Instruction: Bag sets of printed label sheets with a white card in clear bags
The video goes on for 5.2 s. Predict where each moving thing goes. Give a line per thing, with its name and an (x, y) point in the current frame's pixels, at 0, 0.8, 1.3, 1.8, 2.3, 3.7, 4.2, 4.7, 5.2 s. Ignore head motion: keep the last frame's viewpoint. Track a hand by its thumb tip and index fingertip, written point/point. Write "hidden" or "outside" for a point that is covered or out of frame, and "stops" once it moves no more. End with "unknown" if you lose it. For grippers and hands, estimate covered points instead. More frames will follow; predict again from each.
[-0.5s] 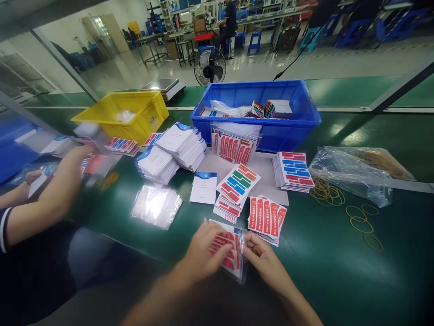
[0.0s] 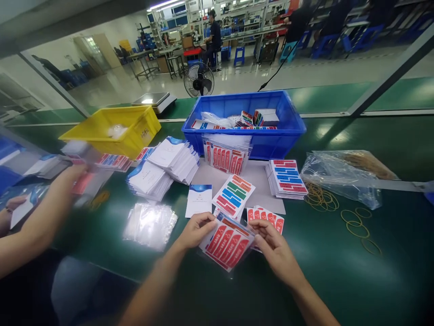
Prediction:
clear bag of red label sheets: (227, 243) (216, 255) (237, 255) (221, 251) (225, 259) (225, 274) stops
left hand: (217, 224)/(217, 229) (219, 222)/(222, 232) (223, 236)/(223, 240) (212, 221)/(214, 227) (213, 219)/(212, 216) (215, 231)/(208, 230) (209, 223)/(202, 225) (210, 230)/(210, 231) (211, 230)/(211, 231)
right hand: (251, 234)/(247, 227) (235, 244)/(228, 244) (251, 232)/(246, 243) (238, 242)/(234, 239) (229, 247)/(227, 255) (225, 254)/(234, 266) stops

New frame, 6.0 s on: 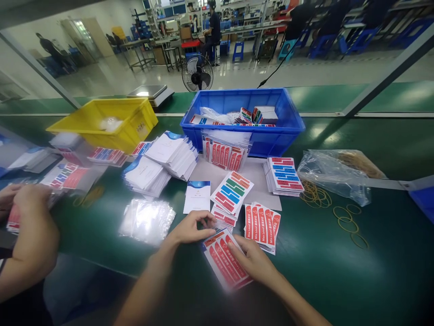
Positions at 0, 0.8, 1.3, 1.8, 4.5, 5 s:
clear bag of red label sheets: (227, 260) (230, 271) (233, 264) (225, 258) hidden (224, 152)
left hand: (214, 231)/(215, 224) (223, 244)/(221, 247) (219, 241)/(216, 241) (215, 232)/(211, 237) (181, 202)/(184, 209) (177, 192)/(181, 191)
right hand: (228, 243)/(231, 254) (233, 240)/(232, 246) (240, 234)/(238, 241) (242, 234)/(240, 242) unknown

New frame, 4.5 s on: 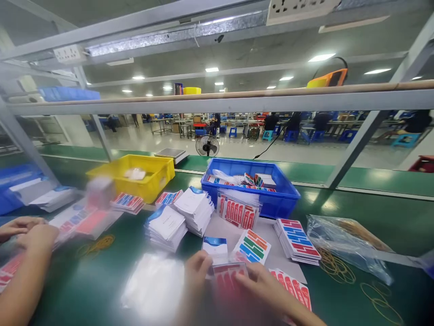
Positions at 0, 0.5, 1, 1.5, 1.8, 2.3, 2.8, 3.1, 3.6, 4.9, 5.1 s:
white card with blue header: (216, 251) (216, 251) (216, 251) (216, 251) (216, 251) (216, 251) (213, 260) (212, 258) (211, 249) (210, 257) (196, 254)
left hand: (210, 256)/(210, 267) (202, 245)/(203, 245) (201, 246)/(201, 246) (203, 247)/(202, 246) (203, 246)/(201, 246) (202, 246)/(201, 246) (200, 246)/(199, 246) (199, 245)/(198, 245) (197, 240)/(215, 245) (195, 242)/(217, 243) (185, 239)/(206, 237)

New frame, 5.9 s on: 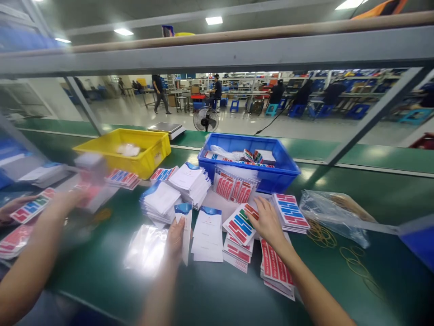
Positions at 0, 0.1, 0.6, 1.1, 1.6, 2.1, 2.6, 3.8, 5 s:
white card with blue header: (184, 232) (195, 236) (209, 233) (211, 235) (211, 236) (211, 236) (212, 235) (232, 264) (241, 269)
multicolored label sheet: (241, 224) (243, 224) (244, 225) (243, 225) (244, 226) (244, 226) (248, 223) (231, 256) (240, 263)
left hand: (188, 217)/(188, 222) (194, 219)/(197, 217) (205, 222)/(207, 220) (207, 223)/(209, 222) (207, 224)/(209, 223) (206, 224)/(210, 223) (208, 224)/(211, 224) (227, 243)/(228, 239) (231, 245)/(235, 244)
right hand: (248, 212)/(253, 200) (253, 215)/(262, 203) (254, 218)/(255, 212) (253, 217)/(254, 216) (253, 217)/(255, 215) (253, 215)/(255, 215) (260, 206)/(262, 210) (278, 286)/(279, 260) (286, 270)/(277, 249)

